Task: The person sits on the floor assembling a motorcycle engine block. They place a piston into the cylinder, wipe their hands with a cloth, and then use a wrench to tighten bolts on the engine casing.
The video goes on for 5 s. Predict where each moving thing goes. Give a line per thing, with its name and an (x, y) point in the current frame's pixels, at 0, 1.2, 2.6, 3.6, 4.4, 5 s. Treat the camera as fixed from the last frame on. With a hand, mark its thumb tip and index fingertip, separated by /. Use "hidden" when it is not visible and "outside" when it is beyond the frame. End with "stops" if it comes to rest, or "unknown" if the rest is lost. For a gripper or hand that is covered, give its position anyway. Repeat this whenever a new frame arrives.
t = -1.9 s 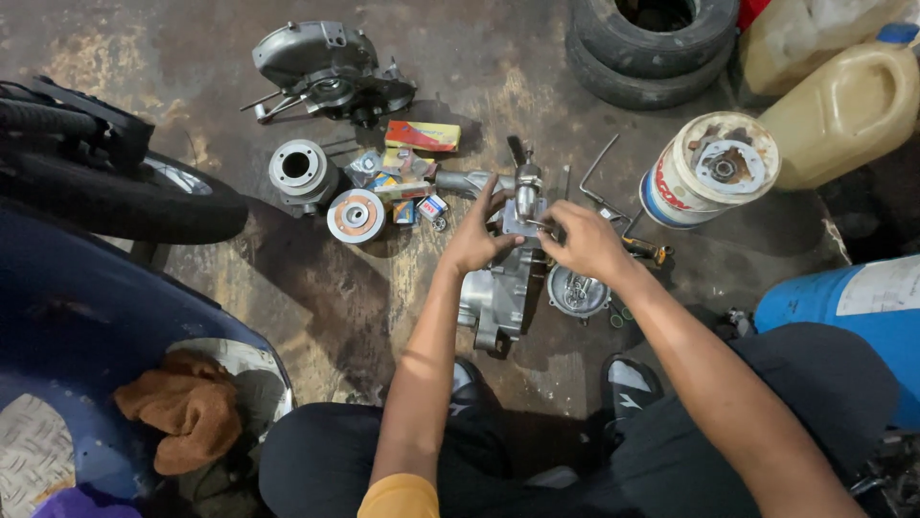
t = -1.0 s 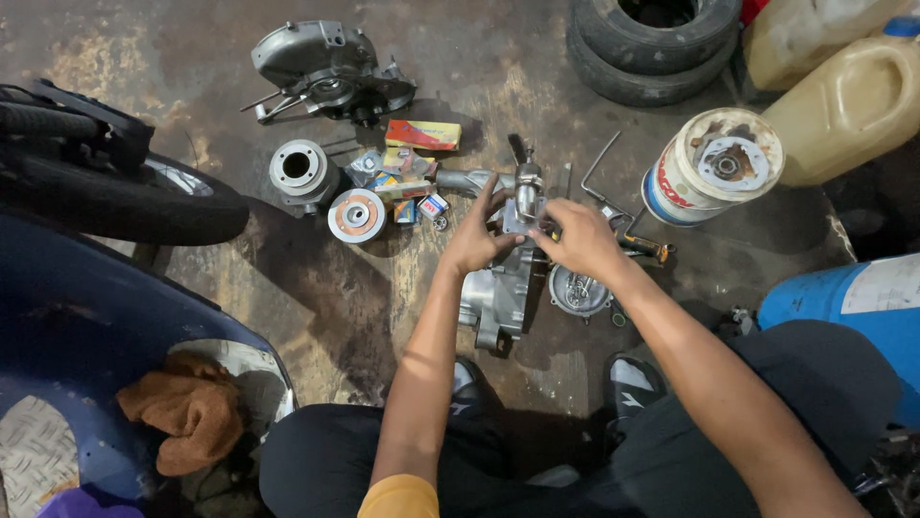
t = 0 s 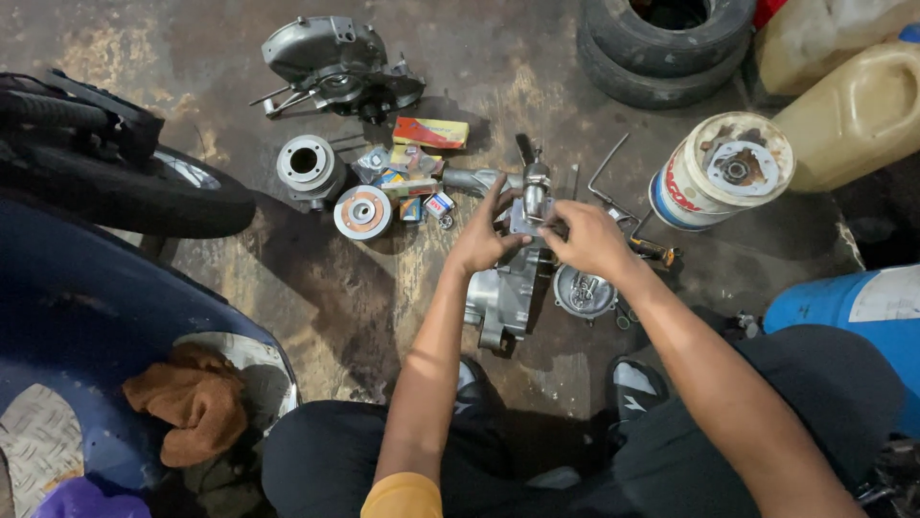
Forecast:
L-shaped steel hex key: (546, 223) (548, 224) (547, 226) (567, 203) (579, 185) (560, 188)
right hand: (546, 237)/(552, 227) (546, 238)/(553, 228) (547, 235)/(556, 226) (556, 203)/(557, 194) (588, 173)/(579, 165) (548, 210)/(543, 208)

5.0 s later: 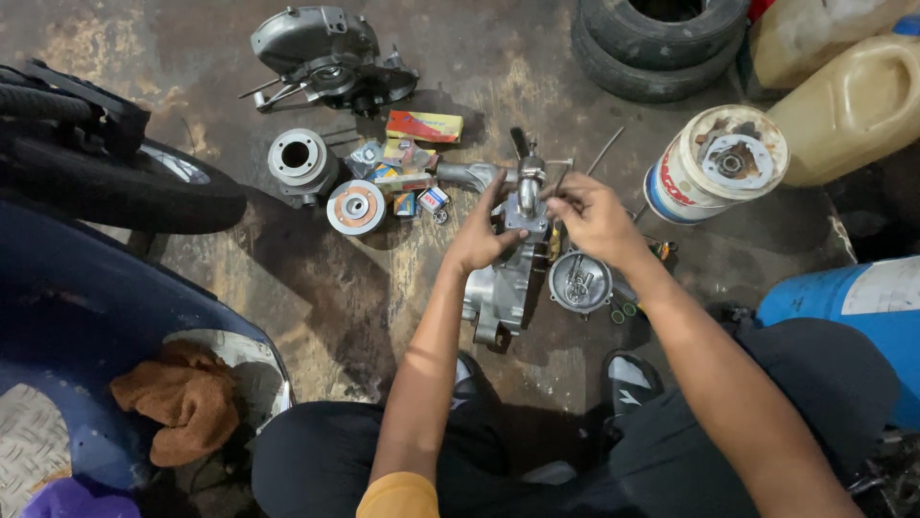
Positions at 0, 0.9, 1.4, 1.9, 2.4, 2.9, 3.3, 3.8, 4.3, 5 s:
right hand: (545, 205)/(540, 203) (542, 216)/(552, 210) (539, 211)/(552, 215) (550, 192)/(558, 159) (549, 194)/(540, 156) (561, 180)/(543, 188) (546, 195)/(552, 181) (542, 168)/(547, 133) (556, 165)/(551, 134) (546, 185)/(573, 199)

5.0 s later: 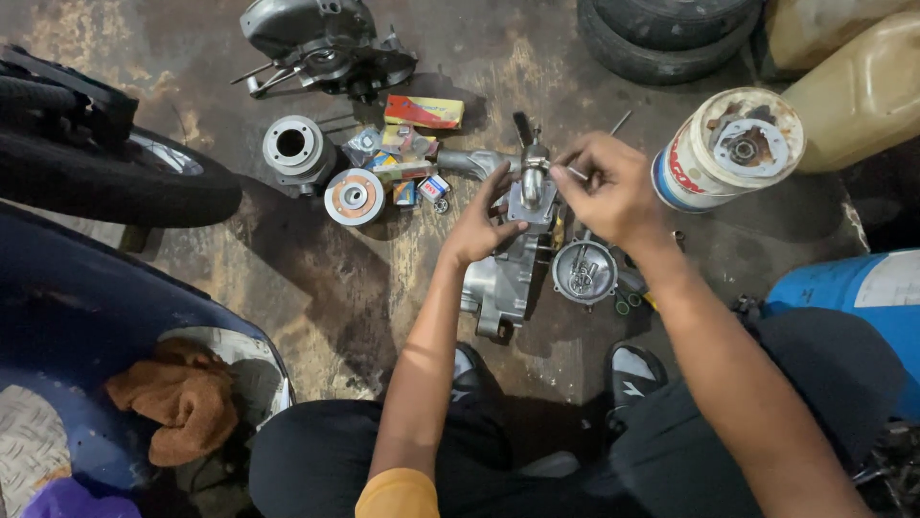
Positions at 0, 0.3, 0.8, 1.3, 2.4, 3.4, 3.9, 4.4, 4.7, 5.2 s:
L-shaped steel hex key: (572, 171) (570, 175) (558, 173) (555, 164) (559, 172) (560, 179) (557, 176) (562, 176) (557, 178) (561, 167)
right hand: (552, 173)/(580, 188) (552, 176)/(581, 185) (549, 187)/(553, 170) (545, 171)/(546, 155) (543, 196)/(546, 188) (542, 190)/(550, 154) (538, 194)/(543, 188) (542, 190)/(555, 188) stops

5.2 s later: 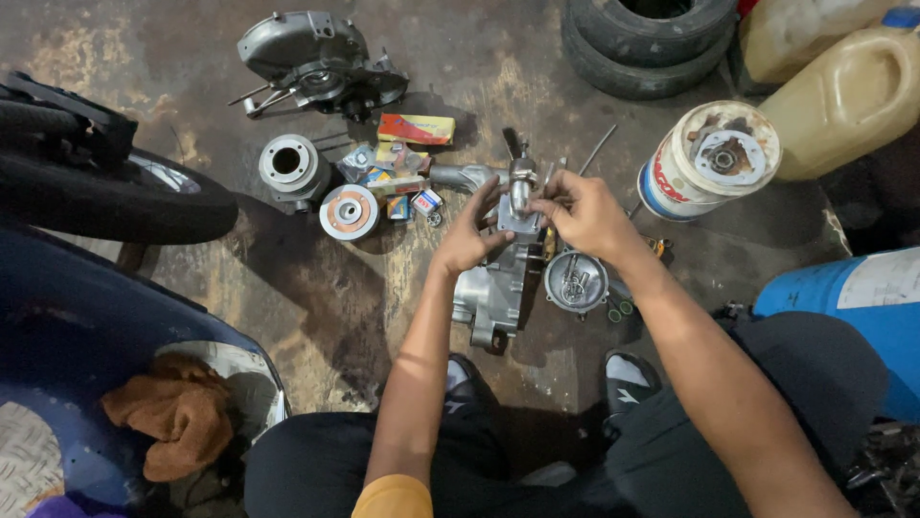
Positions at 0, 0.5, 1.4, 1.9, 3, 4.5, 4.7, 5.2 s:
right hand: (536, 202)/(544, 204) (537, 197)/(542, 163) (559, 183)/(529, 180) (556, 182)/(533, 175) (535, 171)/(537, 140) (545, 198)/(533, 184) (527, 192)/(543, 194) (537, 182)/(526, 154)

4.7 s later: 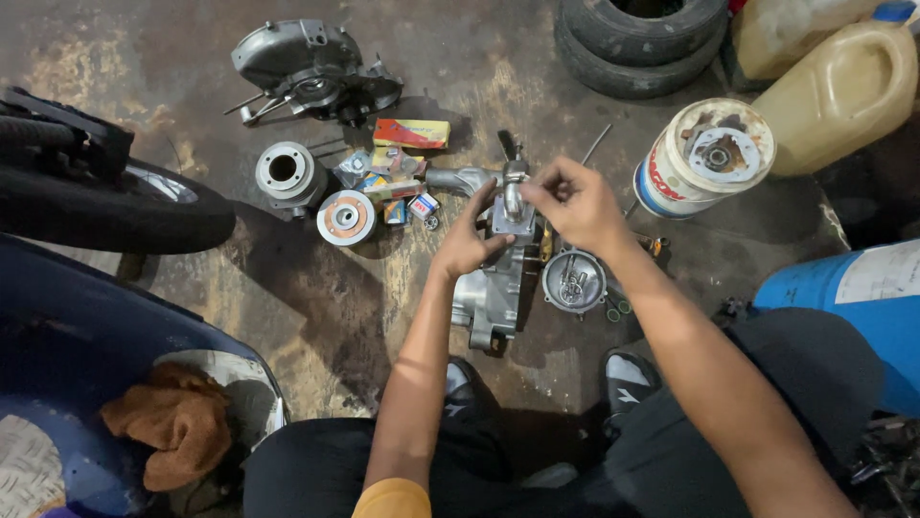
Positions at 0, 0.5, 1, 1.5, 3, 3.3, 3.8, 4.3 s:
L-shaped steel hex key: (552, 186) (536, 178) (547, 187) (543, 186) (532, 186) (534, 176) (527, 178) (528, 179)
right hand: (522, 193)/(538, 194) (531, 182)/(519, 155) (527, 185)/(551, 209) (521, 202)/(535, 190) (536, 195)/(525, 177) (514, 182)/(531, 172) (526, 186)/(511, 166) (525, 188)/(513, 168)

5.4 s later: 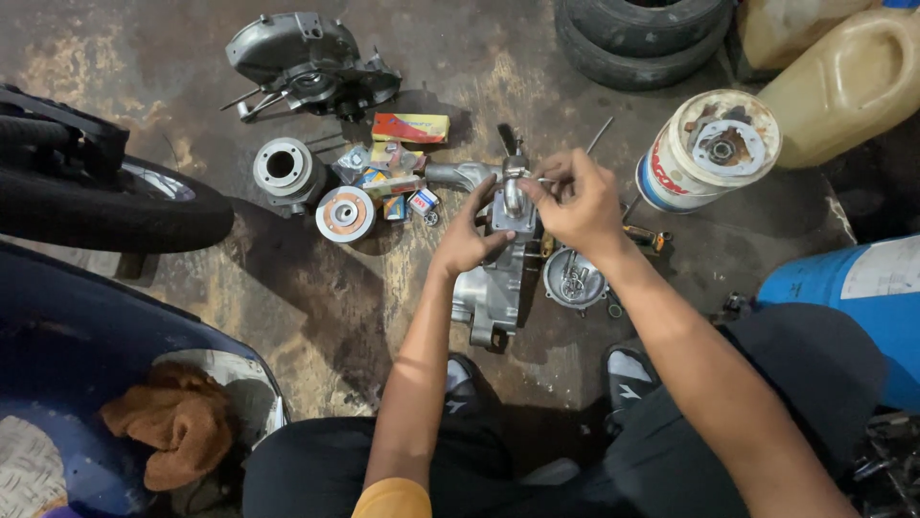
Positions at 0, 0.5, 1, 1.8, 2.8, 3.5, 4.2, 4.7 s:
L-shaped steel hex key: (540, 180) (545, 181) (545, 177) (596, 217) (567, 257) (584, 268) (613, 184) (566, 193)
small silver bolt: hidden hidden hidden hidden hidden (576, 270) (586, 195) (516, 196)
left hand: (513, 237)/(492, 178) (514, 235)/(492, 175) (512, 234)/(488, 172) (522, 225)/(489, 169) (521, 224)/(490, 168) (520, 224)/(487, 172) (502, 217)/(484, 172) (528, 214)/(524, 176)
right hand: (520, 181)/(552, 183) (523, 181)/(535, 177) (531, 183)/(529, 184) (586, 224)/(587, 228) (570, 289)/(574, 279) (574, 273)/(578, 268) (589, 204)/(595, 189) (533, 212)/(526, 196)

